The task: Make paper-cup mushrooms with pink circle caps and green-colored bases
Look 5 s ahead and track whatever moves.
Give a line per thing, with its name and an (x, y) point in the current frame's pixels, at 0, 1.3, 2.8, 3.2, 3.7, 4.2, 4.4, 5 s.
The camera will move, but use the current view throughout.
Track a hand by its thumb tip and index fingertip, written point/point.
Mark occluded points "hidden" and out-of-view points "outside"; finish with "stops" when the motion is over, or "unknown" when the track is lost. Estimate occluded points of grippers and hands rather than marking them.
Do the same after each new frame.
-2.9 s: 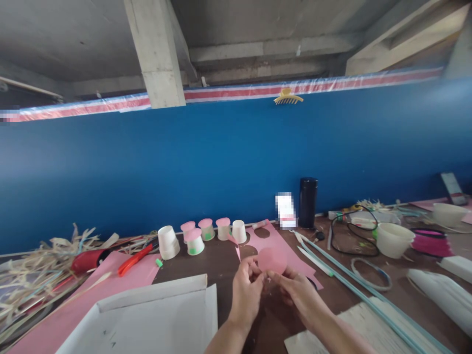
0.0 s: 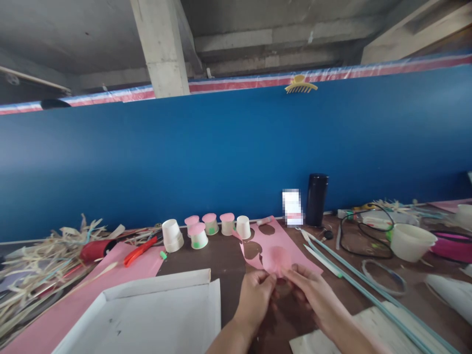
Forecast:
pink paper circle: (277, 260) (276, 263) (272, 263) (258, 256) (232, 248) (238, 250) (243, 249) (247, 249)
left hand: (276, 272)/(280, 288) (279, 273)/(278, 286) (277, 273)/(277, 286) (263, 264)/(265, 273) (238, 254)/(243, 261) (244, 255)/(246, 264) (245, 255)/(249, 261) (248, 252)/(251, 257)
right hand: (282, 267)/(291, 282) (277, 271)/(278, 276) (279, 269)/(283, 280) (299, 253)/(296, 256) (295, 261)/(292, 263) (277, 230)/(278, 236) (271, 224)/(273, 221) (263, 219)/(264, 216)

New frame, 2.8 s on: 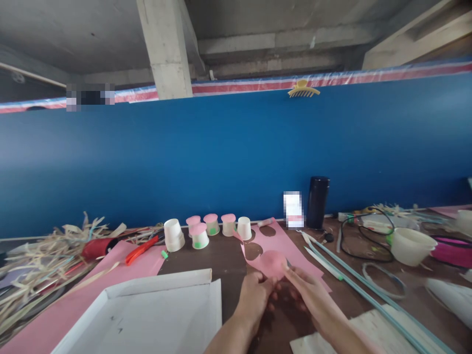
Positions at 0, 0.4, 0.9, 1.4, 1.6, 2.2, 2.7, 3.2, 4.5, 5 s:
pink paper circle: (274, 265) (259, 257) (234, 249) (239, 251) (244, 250) (248, 250) (251, 250) (257, 253) (264, 257) (267, 260)
pink and white glue stick: (265, 222) (265, 222) (265, 222) (265, 222) (265, 222) (259, 220) (303, 212) (304, 240) (300, 252) (294, 258)
left hand: (278, 274)/(278, 287) (264, 266)/(266, 275) (240, 255)/(244, 262) (245, 256)/(247, 265) (247, 256)/(250, 262) (250, 253)/(252, 258) (254, 256)/(256, 265) (259, 261)/(259, 272) (265, 265)/(270, 275) (269, 266)/(272, 277)
right hand: (280, 270)/(284, 281) (300, 254)/(297, 258) (296, 262)/(292, 265) (278, 232)/(279, 238) (272, 226)/(274, 223) (264, 221)/(265, 218) (300, 216)/(302, 213) (303, 244)/(307, 229) (292, 252)/(293, 242) (281, 262)/(284, 250)

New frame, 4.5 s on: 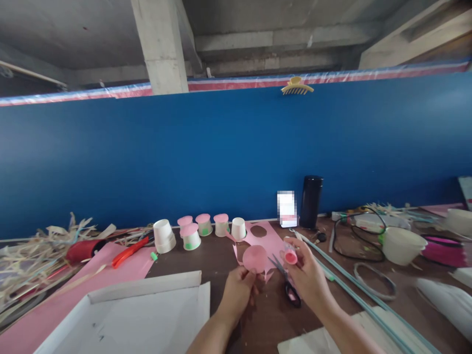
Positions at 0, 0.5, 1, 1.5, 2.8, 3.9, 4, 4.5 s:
pink and white glue stick: (289, 254) (283, 260) (285, 259) (283, 260) (279, 263) (295, 264) (294, 263) (284, 267)
right hand: (283, 253)/(284, 242) (272, 264)/(276, 251) (273, 263)/(275, 250) (270, 264)/(274, 251) (266, 265)/(272, 250) (283, 268)/(286, 248) (282, 267)/(284, 249) (274, 271)/(273, 257)

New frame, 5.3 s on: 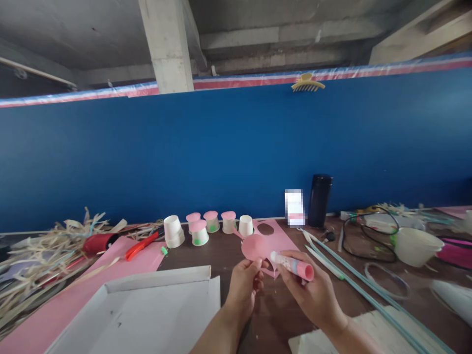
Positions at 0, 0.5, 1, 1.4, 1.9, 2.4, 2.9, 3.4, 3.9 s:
pink paper circle: (255, 247) (255, 248) (258, 250) (259, 252) (260, 253) (259, 247) (308, 261) (302, 267) (275, 247)
pink and white glue stick: (292, 265) (295, 261) (308, 251) (314, 249) (312, 249) (315, 246) stops
left hand: (262, 257)/(264, 266) (263, 258)/(265, 267) (264, 260)/(267, 270) (264, 262)/(267, 272) (265, 263)/(268, 272) (264, 256)/(266, 264) (283, 255)/(292, 242) (279, 261)/(288, 247) (258, 252)/(264, 238)
right hand: (283, 269)/(283, 255) (285, 265)/(285, 250) (298, 253)/(302, 239) (303, 251)/(307, 236) (302, 252)/(306, 237) (305, 248)/(308, 235) (312, 247)/(313, 233) stops

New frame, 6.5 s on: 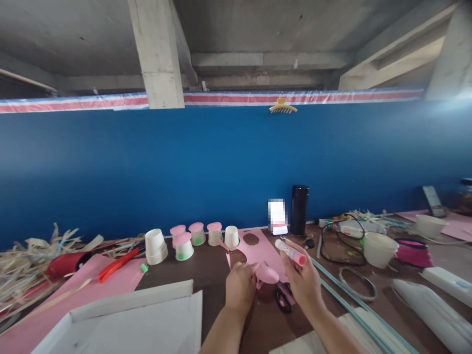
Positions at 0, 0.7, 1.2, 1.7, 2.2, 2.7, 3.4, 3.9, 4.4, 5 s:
pink paper circle: (266, 274) (263, 281) (267, 284) stops
pink and white glue stick: (291, 253) (291, 252) (290, 253) (287, 255) (286, 255) (292, 251) (289, 257) (273, 263) (268, 258) (281, 251)
white paper cup with green patch: (232, 237) (232, 237) (232, 237) (232, 235) (233, 235) (238, 230) (256, 295) (257, 296) stops
left hand: (251, 272)/(260, 272) (250, 271)/(257, 275) (230, 243)/(233, 236) (237, 237)/(221, 225) (237, 235)/(229, 230) (243, 233)/(229, 218) (259, 303)/(252, 274) (263, 309)/(257, 283) stops
right hand: (285, 256)/(286, 243) (284, 256)/(285, 244) (284, 255)/(285, 244) (282, 257)/(284, 244) (282, 258)/(281, 246) (286, 253)/(288, 242) (280, 261)/(281, 256) (267, 273)/(267, 273) (263, 266)/(266, 267) (275, 256)/(275, 250)

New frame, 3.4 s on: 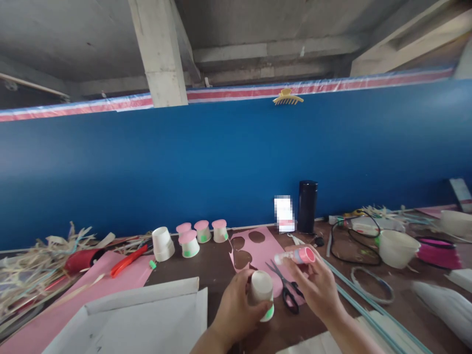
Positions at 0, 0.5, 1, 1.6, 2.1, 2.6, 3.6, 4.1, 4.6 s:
pink and white glue stick: (296, 257) (278, 263) (274, 258) (287, 250) (269, 259) (261, 264) (267, 262) (268, 259) (263, 264)
left hand: (265, 303)/(257, 273) (269, 309)/(262, 282) (272, 312)/(262, 281) (271, 312)/(263, 283) stops
right hand: (286, 261)/(287, 255) (272, 273)/(273, 272) (268, 266)/(271, 266) (280, 255)/(280, 249) (265, 267)/(267, 267) (259, 273)/(260, 274) (266, 272)/(269, 273) (265, 268)/(267, 267) (262, 271)/(262, 272)

